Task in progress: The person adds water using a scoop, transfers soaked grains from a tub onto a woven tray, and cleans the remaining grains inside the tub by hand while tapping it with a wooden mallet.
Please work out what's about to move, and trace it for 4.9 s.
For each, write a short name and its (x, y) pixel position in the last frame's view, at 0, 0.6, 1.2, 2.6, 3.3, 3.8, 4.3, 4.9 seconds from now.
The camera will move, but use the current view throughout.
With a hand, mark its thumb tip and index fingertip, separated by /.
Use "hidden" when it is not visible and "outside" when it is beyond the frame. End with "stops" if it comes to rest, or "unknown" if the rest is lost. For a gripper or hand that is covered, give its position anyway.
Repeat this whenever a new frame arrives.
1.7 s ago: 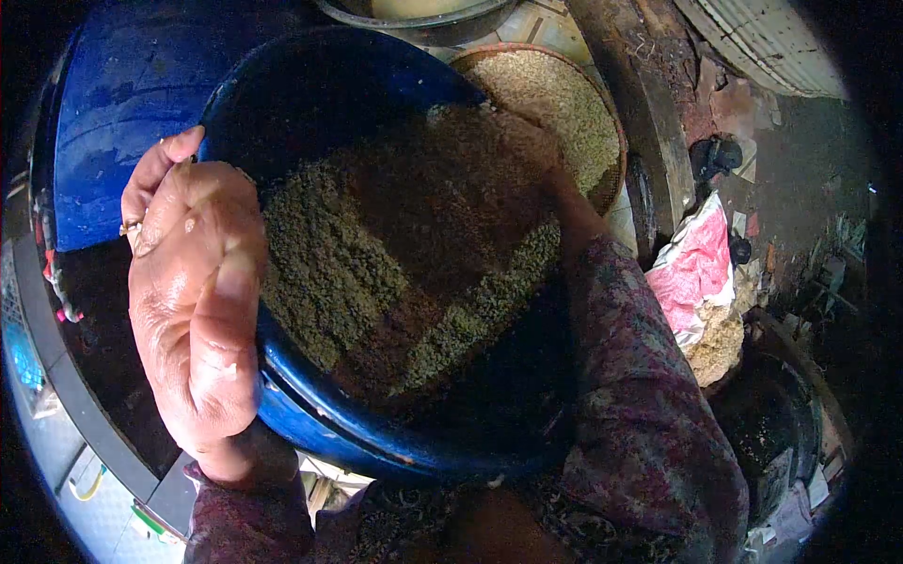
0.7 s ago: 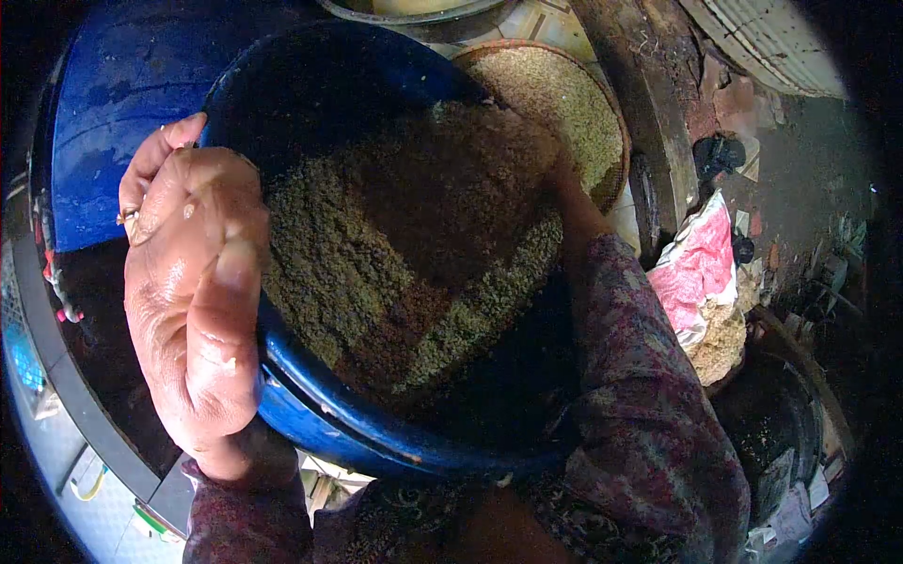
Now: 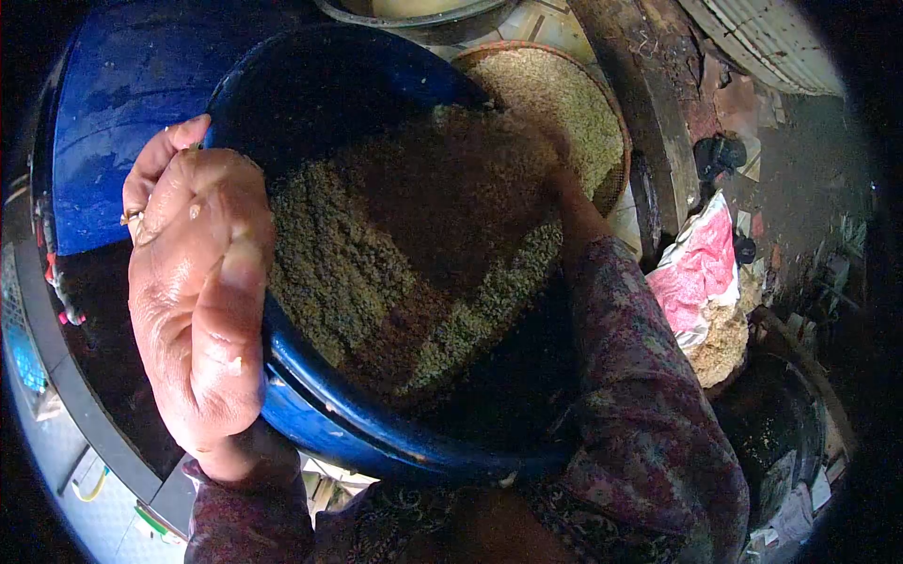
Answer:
blue plastic tub of soaked grains: (406, 254) (413, 258) (395, 281) (282, 408) (309, 434) (340, 418) (334, 392) (309, 417)
left hand: (275, 284)/(255, 220) (258, 296)/(244, 257) (192, 402)/(198, 385) (174, 470)/(166, 442) (228, 487)/(219, 486) (279, 496)/(273, 498) (321, 481)/(317, 481) (320, 480)/(318, 482)
right hand: (545, 161)/(551, 154) (548, 164)/(553, 157) (549, 204)/(552, 200) (468, 255)/(490, 252) (424, 260)/(445, 244) (366, 265)/(377, 240) (303, 268)/(312, 240) (284, 266)/(293, 239)

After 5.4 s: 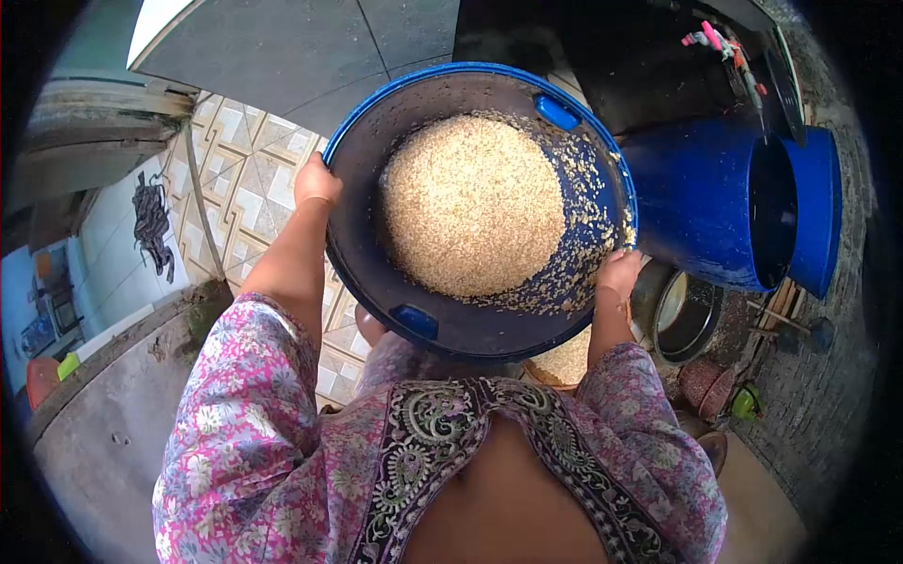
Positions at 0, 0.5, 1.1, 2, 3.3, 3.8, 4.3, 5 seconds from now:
blue plastic tub of soaked grains: (477, 211) (473, 221) (468, 211) (438, 162) (439, 158) (424, 156) (446, 154) (473, 190)
right hand: (622, 250)/(627, 256) (576, 227)/(589, 222) (439, 224)/(442, 222) (387, 169)/(389, 165) (419, 161)/(424, 158) (393, 202)/(394, 201) (394, 234)/(395, 233) (446, 187)/(448, 193)

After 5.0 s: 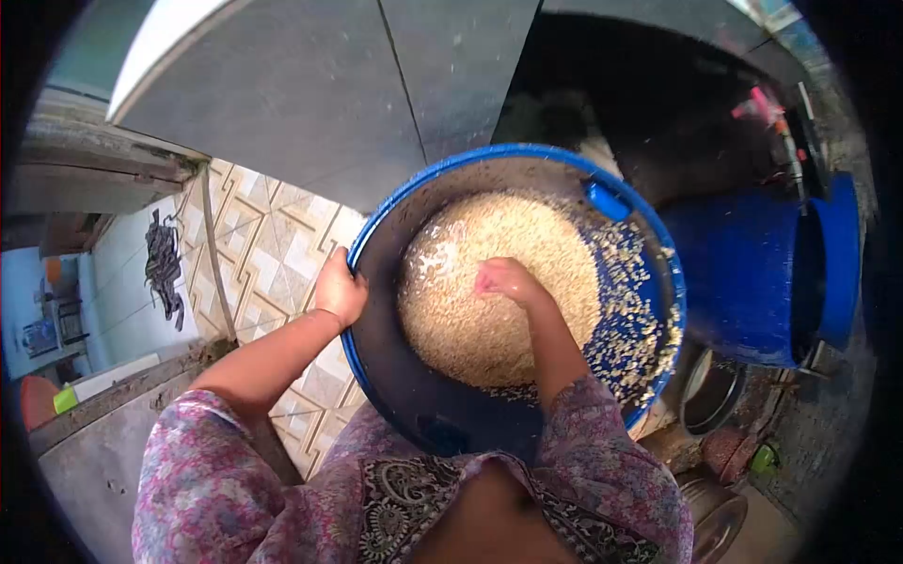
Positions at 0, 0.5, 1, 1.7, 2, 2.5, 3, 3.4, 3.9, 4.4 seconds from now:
blue plastic tub of soaked grains: (511, 303) (518, 311) (526, 317) (470, 323) (469, 314) (470, 315) (462, 315) (466, 318) (470, 316) (473, 317)
wooden-handled mallet: hidden outside outside (298, 240) (374, 256) (318, 232) (336, 235) (369, 266) (299, 251) (305, 247)
left hand: (357, 274)/(349, 264) (363, 275)/(358, 266) (357, 270)/(364, 265) (366, 308)/(354, 276) (330, 307)/(363, 275) (367, 316)/(372, 279) (331, 306)/(366, 272) (336, 310)/(366, 279) (349, 300)/(375, 271) (354, 305)/(371, 272)
right hand: (477, 283)/(478, 287) outside outside (313, 230)/(314, 230) (386, 246)/(392, 245) (342, 230)/(333, 224) (341, 234)/(357, 229) (380, 258)/(386, 255) (312, 244)/(306, 244) (319, 244)/(311, 240)

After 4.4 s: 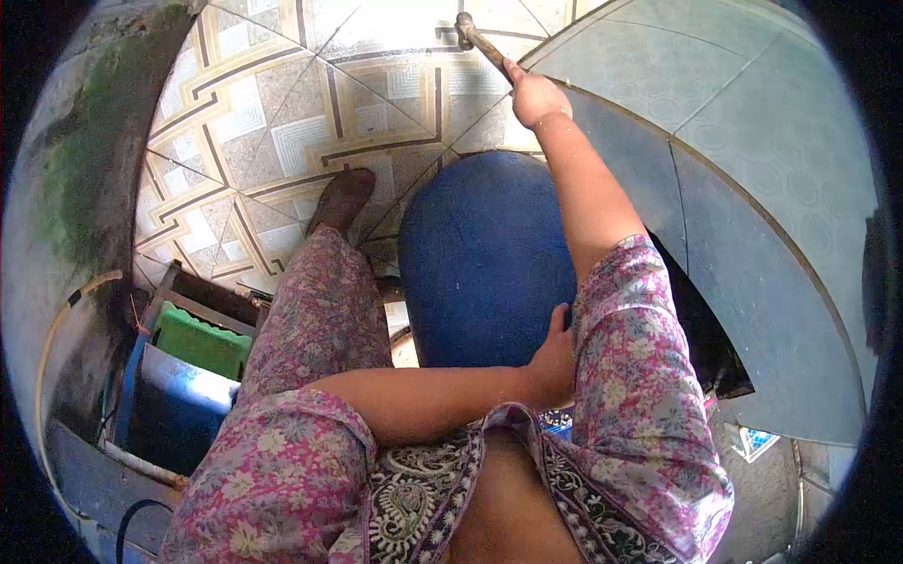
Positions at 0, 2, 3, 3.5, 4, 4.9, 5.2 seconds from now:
blue plastic tub of soaked grains: (501, 275) (545, 339) (559, 337) stops
round woven tray of grains: (405, 350) (405, 350) (405, 350) (405, 350) (405, 350) (438, 320) (445, 338)
wooden-handled mallet: (490, 51) (771, 490) (771, 490) (771, 490) (771, 490) hidden hidden
left hand: (609, 376)/(621, 335) (589, 395)/(625, 372) outside outside (557, 502)/(564, 500) (483, 319)/(484, 309) (502, 352)/(501, 345)
right hand: (521, 88)/(511, 62) (601, 427)/(610, 411) (417, 483)/(420, 477) (420, 484)/(421, 479) (431, 464)/(429, 460) (441, 393)/(435, 389) (438, 397)/(433, 395)

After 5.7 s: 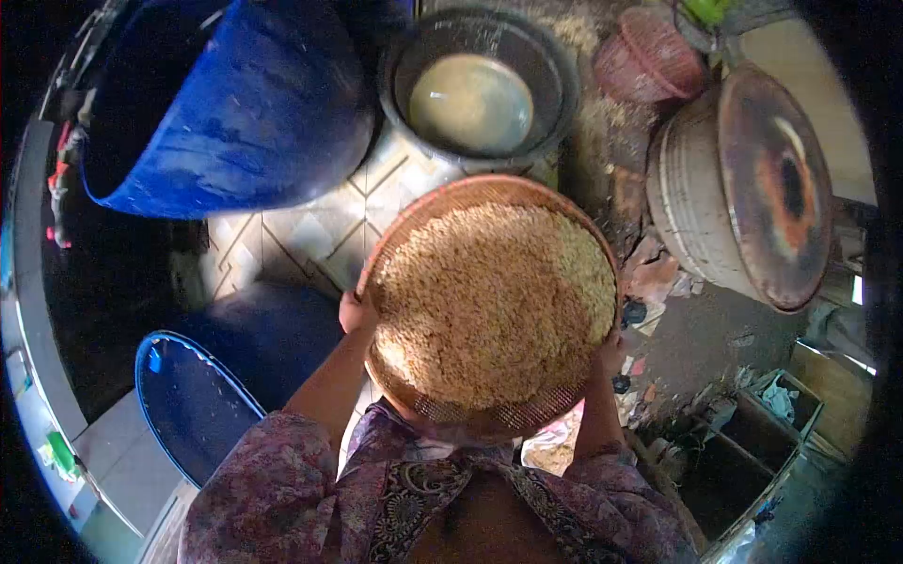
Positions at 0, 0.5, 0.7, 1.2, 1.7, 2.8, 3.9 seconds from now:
blue plastic tub of soaked grains: (233, 378) (233, 378) (233, 378) (233, 378) (233, 378) (226, 458) (228, 466)
round woven tray of grains: (490, 306) (493, 344) (497, 340) (504, 309) (471, 371) (248, 542) (248, 542)
left hand: (365, 290)/(359, 296) (347, 305)/(341, 307) (358, 306)/(352, 308) (367, 306)/(359, 299) (301, 496)/(279, 478) (260, 557)/outside (265, 558)/outside
right hand: (612, 329)/(607, 334) (655, 320)/(646, 325) (643, 299)/(645, 301) (637, 288)/(640, 287) (570, 373)/(575, 362) (153, 452)/(132, 448) (192, 475)/(190, 464)

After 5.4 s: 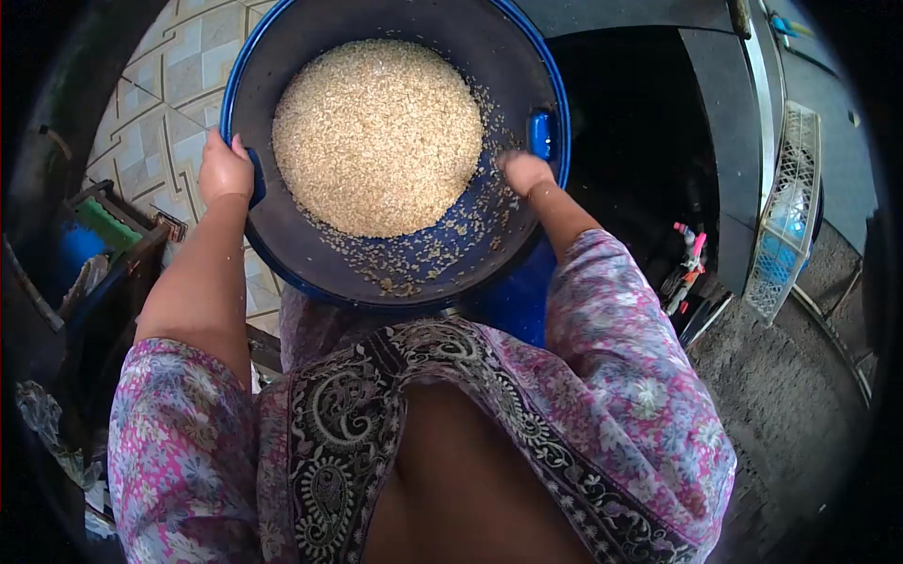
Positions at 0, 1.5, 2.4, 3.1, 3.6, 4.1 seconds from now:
blue plastic tub of soaked grains: (395, 148) (384, 146) (375, 149) (372, 184) stops
right hand: (512, 173)/(510, 170) (453, 186)/(464, 180) (412, 214)/(413, 215) (395, 237)/(411, 241) (375, 279)/(393, 272) (429, 245)/(434, 244)

